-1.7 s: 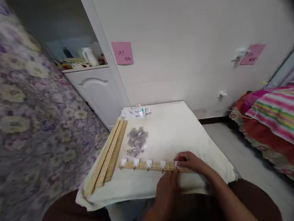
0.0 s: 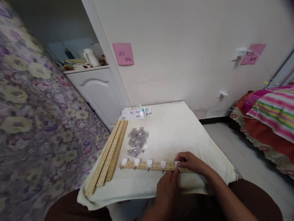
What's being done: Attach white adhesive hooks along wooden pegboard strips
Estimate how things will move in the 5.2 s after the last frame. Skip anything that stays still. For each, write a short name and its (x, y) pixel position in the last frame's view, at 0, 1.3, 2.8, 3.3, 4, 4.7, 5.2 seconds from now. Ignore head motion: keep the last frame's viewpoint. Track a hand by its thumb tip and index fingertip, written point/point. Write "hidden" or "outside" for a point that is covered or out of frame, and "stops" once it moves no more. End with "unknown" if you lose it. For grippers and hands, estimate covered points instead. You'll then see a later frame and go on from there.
white adhesive hook: (145, 147) (145, 146) hidden (195, 164) stops
left hand: (174, 185)/(178, 170) (143, 145)/(144, 147) (185, 159)/(190, 150) (195, 191)/(198, 190) (195, 194)/(198, 188) (193, 187)/(192, 169) (192, 188)/(191, 168)
right hand: (179, 165)/(176, 165) (190, 144)/(188, 143) (187, 152)/(187, 151) (194, 161)/(193, 160) (195, 162)/(192, 162) (195, 162)/(192, 162) (195, 165)/(192, 163)

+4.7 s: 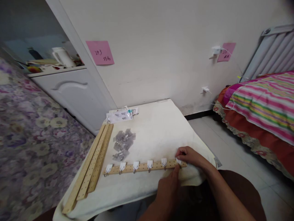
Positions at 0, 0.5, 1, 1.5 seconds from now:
right hand: (180, 159)/(177, 159) (180, 161)/(177, 160) (179, 162)/(177, 160) (185, 158)/(182, 154)

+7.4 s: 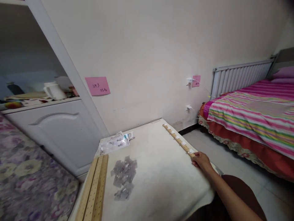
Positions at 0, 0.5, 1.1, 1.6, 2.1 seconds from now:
wooden pegboard strip: (101, 187) (101, 187) (101, 187) (101, 187) (95, 208)
right hand: (192, 159)/(192, 156) (198, 163)/(198, 159) (195, 172)/(196, 168) stops

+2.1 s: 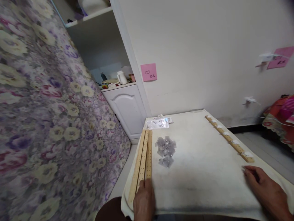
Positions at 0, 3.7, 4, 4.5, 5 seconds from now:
wooden pegboard strip: (149, 157) (191, 171) stops
left hand: (149, 188)/(151, 185) (154, 174)/(153, 168) stops
right hand: (245, 171)/(246, 169) (230, 168)/(232, 165) (190, 162)/(188, 162) (174, 163)/(173, 159) (174, 158)/(176, 158)

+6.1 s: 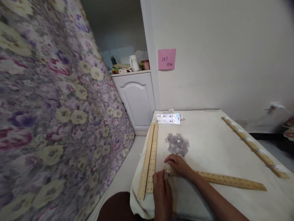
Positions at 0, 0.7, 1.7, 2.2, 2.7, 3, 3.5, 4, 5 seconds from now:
translucent adhesive hook: hidden hidden hidden hidden hidden hidden (178, 157) (174, 158) (181, 179)
left hand: (165, 180)/(165, 171) (166, 182)/(168, 172) (167, 182)/(169, 172) (167, 183)/(170, 173) (167, 182)/(170, 173) (167, 182)/(170, 174) (167, 182)/(170, 179) (168, 182)/(172, 181) (185, 182)/(186, 193)
right hand: (170, 162)/(165, 163) (170, 161)/(166, 162) (172, 162)/(168, 162) (171, 164)/(167, 163) (171, 167)/(168, 164) (171, 167)/(169, 165) (182, 156)/(180, 156) (178, 159)/(176, 158) (184, 179)/(182, 182)

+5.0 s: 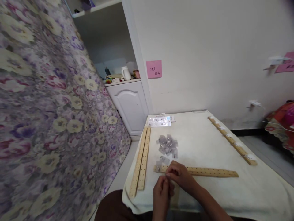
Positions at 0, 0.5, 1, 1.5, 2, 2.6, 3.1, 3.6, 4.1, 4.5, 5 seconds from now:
translucent adhesive hook: (167, 175) (169, 176) (169, 168) stops
left hand: (169, 177)/(171, 186) (167, 178)/(168, 188) (168, 182)/(169, 180) (167, 186)/(168, 174) stops
right hand: (169, 175)/(168, 177) (174, 173)/(173, 170) (172, 162)/(169, 163) stops

